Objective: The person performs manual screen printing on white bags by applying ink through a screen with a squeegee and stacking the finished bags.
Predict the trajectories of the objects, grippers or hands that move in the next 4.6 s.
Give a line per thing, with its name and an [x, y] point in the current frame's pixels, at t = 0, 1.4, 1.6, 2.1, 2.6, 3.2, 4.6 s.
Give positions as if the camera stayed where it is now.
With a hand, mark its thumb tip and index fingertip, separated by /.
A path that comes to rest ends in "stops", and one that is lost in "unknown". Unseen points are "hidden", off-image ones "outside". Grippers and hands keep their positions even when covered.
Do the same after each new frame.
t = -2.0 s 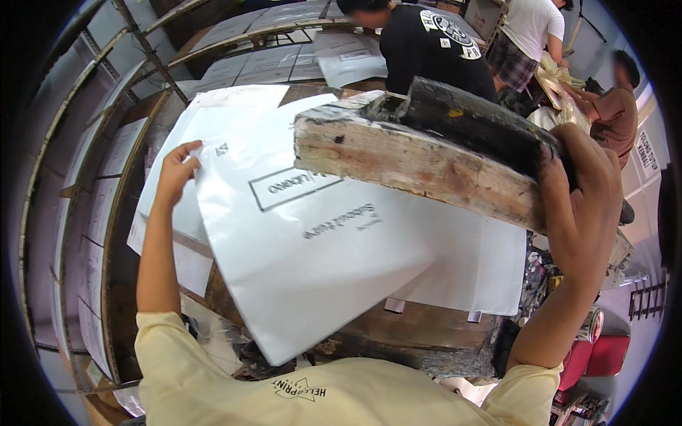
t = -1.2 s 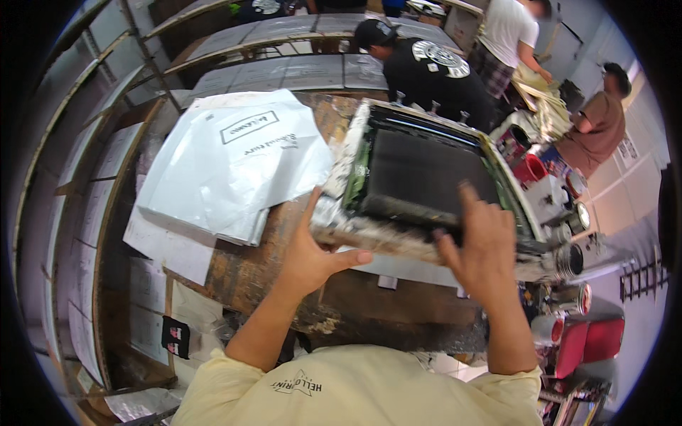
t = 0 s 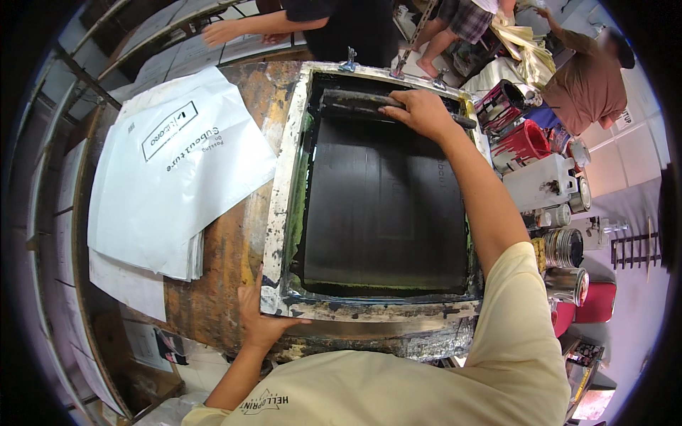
wooden screen printing frame: [378, 192] [397, 199] [380, 167] [357, 119] [348, 143] [378, 198] [382, 195]
black ink-stained squeegee: [396, 108] [486, 154] [486, 108] [463, 43] [462, 82] [421, 238] [395, 136]
white plastic bag: hidden [390, 222] [389, 216] [359, 223] [202, 220] [153, 193] [153, 193]
left hand: [312, 324]/[264, 268] [342, 309]/[298, 264] [348, 302]/[306, 259] [223, 242]/[209, 215] [103, 189]/[104, 160] [288, 300]/[240, 205] [308, 316]/[260, 265]
right hand: [382, 115]/[393, 106] [500, 178]/[523, 153] [534, 137]/[539, 100] [553, 103]/[558, 53] [552, 130]/[565, 86] [445, 255]/[490, 182] [376, 143]/[392, 135]

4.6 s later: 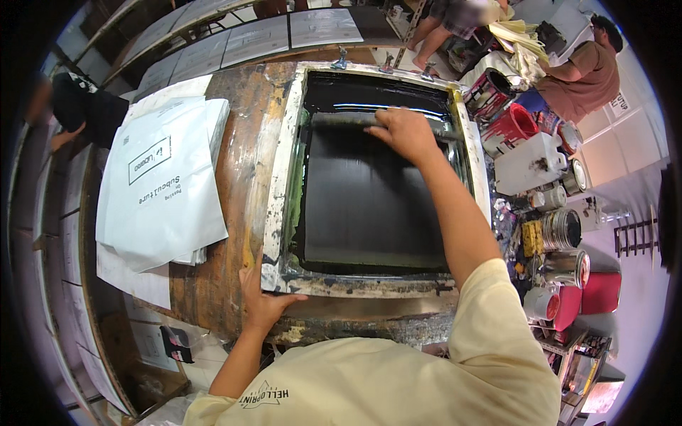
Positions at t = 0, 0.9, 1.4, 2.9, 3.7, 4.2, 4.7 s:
wooden screen printing frame: [375, 181] [376, 176] [334, 77] [365, 167] [378, 186] [376, 180] [381, 183]
black ink-stained squeegee: [386, 126] [441, 146] [430, 16] [407, 202] [382, 172] [386, 107] [392, 265]
white plastic bag: [303, 261] [303, 261] [384, 193] [178, 179] stops
left hand: [307, 300]/[261, 250] [331, 286]/[282, 231] [327, 228]/[312, 204] [267, 268]/[233, 181] [304, 302]/[272, 264] [308, 304]/[261, 248] [306, 286]/[265, 240]
right hand: [368, 133]/[383, 125] [442, 161]/[471, 141] [482, 49]/[490, 50] [421, 209]/[458, 137] [371, 182]/[378, 165] [368, 112]/[381, 104] [371, 272]/[387, 258]

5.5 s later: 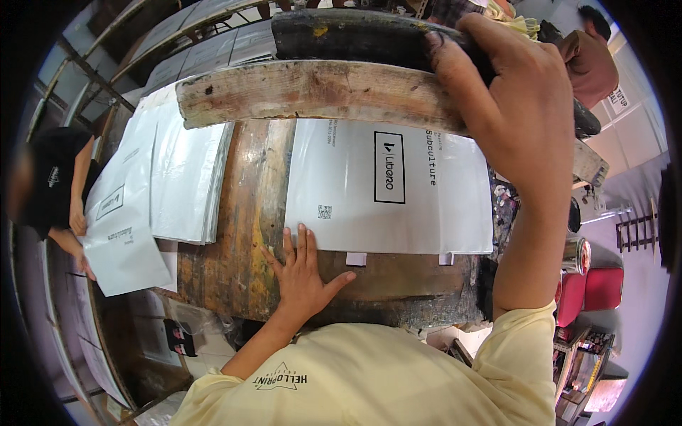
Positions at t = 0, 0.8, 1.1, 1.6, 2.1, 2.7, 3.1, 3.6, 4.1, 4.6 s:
wooden screen printing frame: [357, 94] [392, 104] [393, 89] [332, 78] [352, 91] [381, 167] [370, 164] [365, 165] [381, 170] [338, 117]
black ink-stained squeegee: [421, 45] [445, 62] [450, 56] [408, 23] [431, 50] [390, 250] [390, 128] [395, 103] [395, 239] [399, 70]
white plastic bag: [389, 183] [390, 185] [401, 183] [267, 209] [200, 162] [191, 167] stops
left hand: [347, 275]/[308, 234] [345, 235]/[323, 206] [317, 196]/[312, 176] [147, 169]/[147, 146] [174, 131]/[155, 96] [313, 275]/[283, 236] [316, 286]/[282, 240] [324, 280]/[279, 225] [308, 254]/[272, 215] [347, 272]/[308, 227]
right hand: [431, 53]/[459, 42] [428, 53]/[456, 36] [431, 48]/[457, 38] [464, 28]/[479, 13] [454, 74]/[469, 23] [377, 266]/[382, 243] [384, 139]/[388, 123] [385, 104]/[396, 99] [391, 246]/[408, 231] [423, 72]/[444, 70]

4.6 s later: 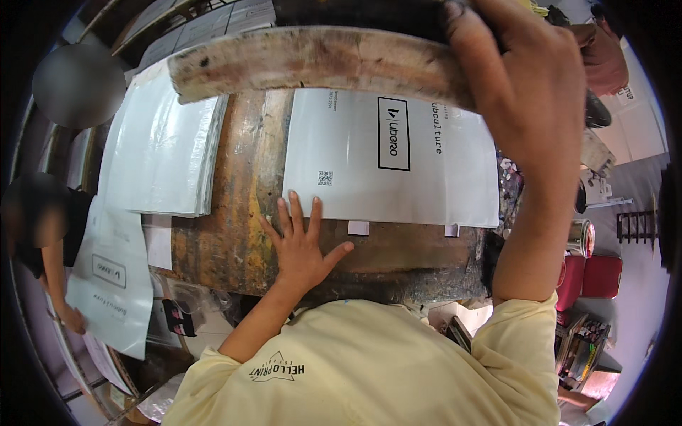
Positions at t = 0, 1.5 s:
wooden screen printing frame: [346, 62] [337, 33]
black ink-stained squeegee: [416, 15] outside
white plastic bag: [392, 154] [310, 144]
left hand: [349, 243]/[308, 194] [170, 151]/[169, 130]
right hand: [445, 14]/[464, 21] outside

